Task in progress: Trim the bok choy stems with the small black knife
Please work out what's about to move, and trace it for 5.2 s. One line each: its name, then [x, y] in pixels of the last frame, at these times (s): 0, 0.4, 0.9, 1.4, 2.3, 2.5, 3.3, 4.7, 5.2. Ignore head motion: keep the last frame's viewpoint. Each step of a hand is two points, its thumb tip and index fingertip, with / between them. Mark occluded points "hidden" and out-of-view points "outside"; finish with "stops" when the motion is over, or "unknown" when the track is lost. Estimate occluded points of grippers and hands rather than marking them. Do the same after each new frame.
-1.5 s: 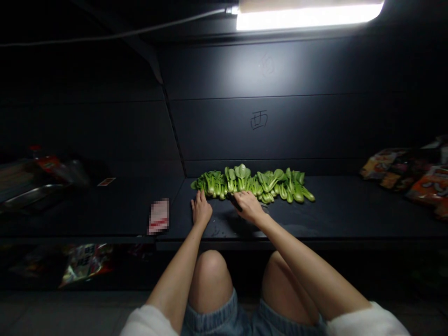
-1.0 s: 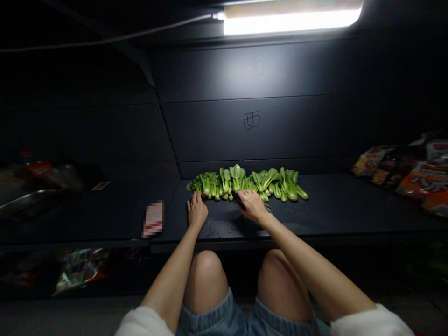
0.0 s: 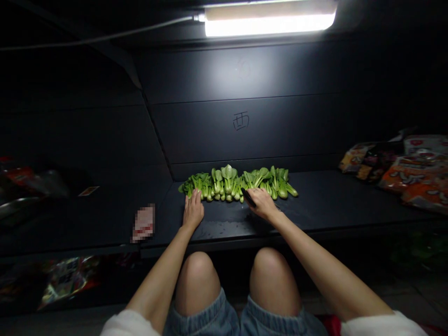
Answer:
clear spray bottle with black nozzle: [249, 199] [256, 198] [261, 200] [264, 205] [270, 199] [274, 199] [283, 194] [283, 197] [288, 198]
left hand: [199, 204]/[201, 191] [218, 204]/[221, 191] [241, 203]/[243, 189] [242, 198]/[245, 188] [234, 201]/[237, 190] [234, 201]/[237, 191] [250, 193]/[251, 184] [250, 184]/[249, 177] [246, 191]/[246, 183]
right hand: [245, 198]/[246, 195] [255, 200]/[254, 195] [262, 204]/[259, 198] [267, 209]/[262, 202] [271, 202]/[267, 195] [270, 199]/[269, 194] [274, 190]/[273, 187] [281, 199]/[278, 194] [284, 197]/[283, 194]

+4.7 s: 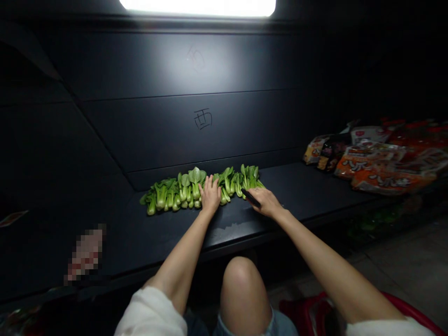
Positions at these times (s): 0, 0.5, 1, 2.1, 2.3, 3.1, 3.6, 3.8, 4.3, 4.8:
clear spray bottle with black nozzle: [251, 198] [256, 198] [262, 198] [235, 208] [231, 208] [219, 211] [212, 211] [210, 211] [200, 213] [189, 213]
left hand: [219, 187]/[219, 180] [214, 195]/[216, 187] [205, 201]/[207, 191] [186, 210]/[186, 199] [182, 213]/[182, 201] [181, 215]/[181, 204] [181, 215]/[181, 204] [181, 215]/[181, 204] [168, 214]/[169, 205] [161, 220]/[159, 210]
right hand: [249, 200]/[246, 195] [252, 198]/[252, 194] [259, 198]/[259, 193] [235, 209]/[234, 206] [231, 210]/[230, 205] [219, 214]/[219, 209] [209, 212]/[212, 210] [205, 213]/[209, 209] [194, 214]/[199, 209] [184, 215]/[189, 210]

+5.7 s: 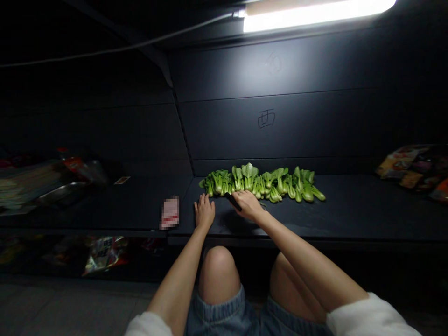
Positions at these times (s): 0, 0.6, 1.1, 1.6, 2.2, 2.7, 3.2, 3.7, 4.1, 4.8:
clear spray bottle with black nozzle: [234, 202] [225, 204] [221, 203] [229, 203] [242, 200] [250, 199] [261, 199] [272, 197] [280, 198] [288, 199]
left hand: [211, 202]/[209, 195] [207, 202]/[207, 196] [207, 203]/[208, 196] [207, 202]/[208, 196] [208, 203]/[209, 196] [209, 203]/[209, 197] [212, 202]/[212, 194] [224, 201]/[223, 191] [234, 200]/[233, 191] [244, 200]/[243, 190]
right hand: [233, 202]/[233, 199] [226, 209]/[226, 202] [223, 207]/[222, 201] [229, 205]/[228, 200] [239, 199]/[241, 198] [249, 200]/[250, 198] [261, 200]/[261, 198] [269, 197]/[271, 196] [276, 196]/[277, 196] [283, 198]/[285, 197]

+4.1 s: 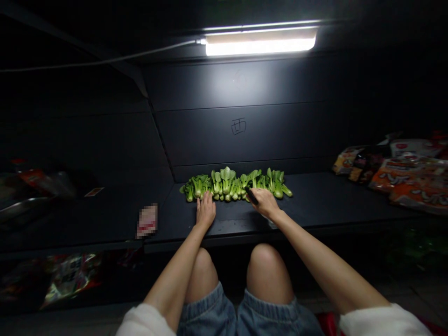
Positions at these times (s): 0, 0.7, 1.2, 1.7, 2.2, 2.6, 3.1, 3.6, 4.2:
clear spray bottle with black nozzle: [253, 197] [259, 197] [262, 198] [268, 198] [276, 195] [282, 194] [280, 193] [275, 195] [258, 197]
left hand: [213, 203]/[212, 194] [222, 202]/[222, 193] [224, 202]/[223, 194] [226, 202]/[226, 192] [227, 201]/[227, 192] [228, 200]/[227, 191] [227, 199]/[227, 190] [225, 199]/[224, 190] [218, 200]/[217, 192]
right hand: [248, 196]/[251, 196] [254, 197]/[257, 196] [257, 196]/[260, 196] [264, 196]/[267, 197] [272, 193]/[275, 195] [277, 190]/[279, 194] [275, 191]/[278, 195] [270, 192]/[273, 195] [254, 195]/[257, 197]

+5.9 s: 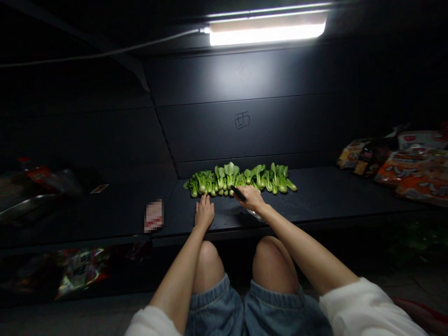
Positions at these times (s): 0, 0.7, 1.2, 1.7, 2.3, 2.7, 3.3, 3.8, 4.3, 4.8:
clear spray bottle with black nozzle: [240, 195] [234, 193] [230, 191] [229, 191] [225, 194] [221, 193] [219, 197] [217, 199] [233, 192] [250, 191]
left hand: [211, 204]/[210, 196] [212, 204]/[210, 197] [211, 204]/[210, 197] [204, 201]/[203, 195] [200, 204]/[198, 197] stops
right hand: [234, 194]/[236, 192] [229, 194]/[230, 191] [225, 192]/[228, 192] [223, 192]/[225, 192] [219, 195]/[221, 192] [215, 195]/[217, 192] [213, 199]/[216, 196] [211, 202]/[214, 198] [228, 194]/[229, 190] [243, 191]/[245, 189]

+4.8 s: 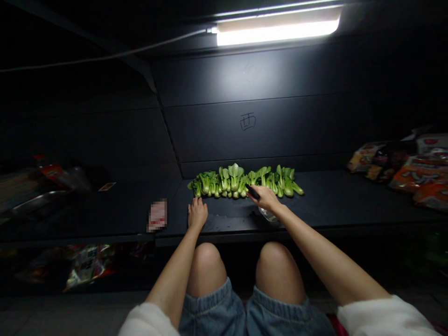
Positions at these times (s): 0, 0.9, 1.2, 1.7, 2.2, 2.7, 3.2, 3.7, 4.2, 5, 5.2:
clear spray bottle with black nozzle: [254, 193] [268, 194] [268, 195] [267, 195] [276, 194] [282, 194] [290, 194] [295, 193] [291, 193] [270, 194] [266, 195]
left hand: [204, 204]/[202, 198] [226, 205]/[227, 195] [230, 207]/[230, 202] [232, 209]/[231, 202] [236, 205]/[237, 199] stops
right hand: [247, 193]/[249, 191] [261, 194]/[262, 191] [262, 195]/[261, 191] [262, 195]/[262, 192] [270, 192]/[269, 193] [274, 192]/[274, 192] [282, 189]/[283, 191] [288, 188]/[288, 190] [285, 189]/[286, 190] [263, 193]/[265, 192] [260, 194]/[261, 193]

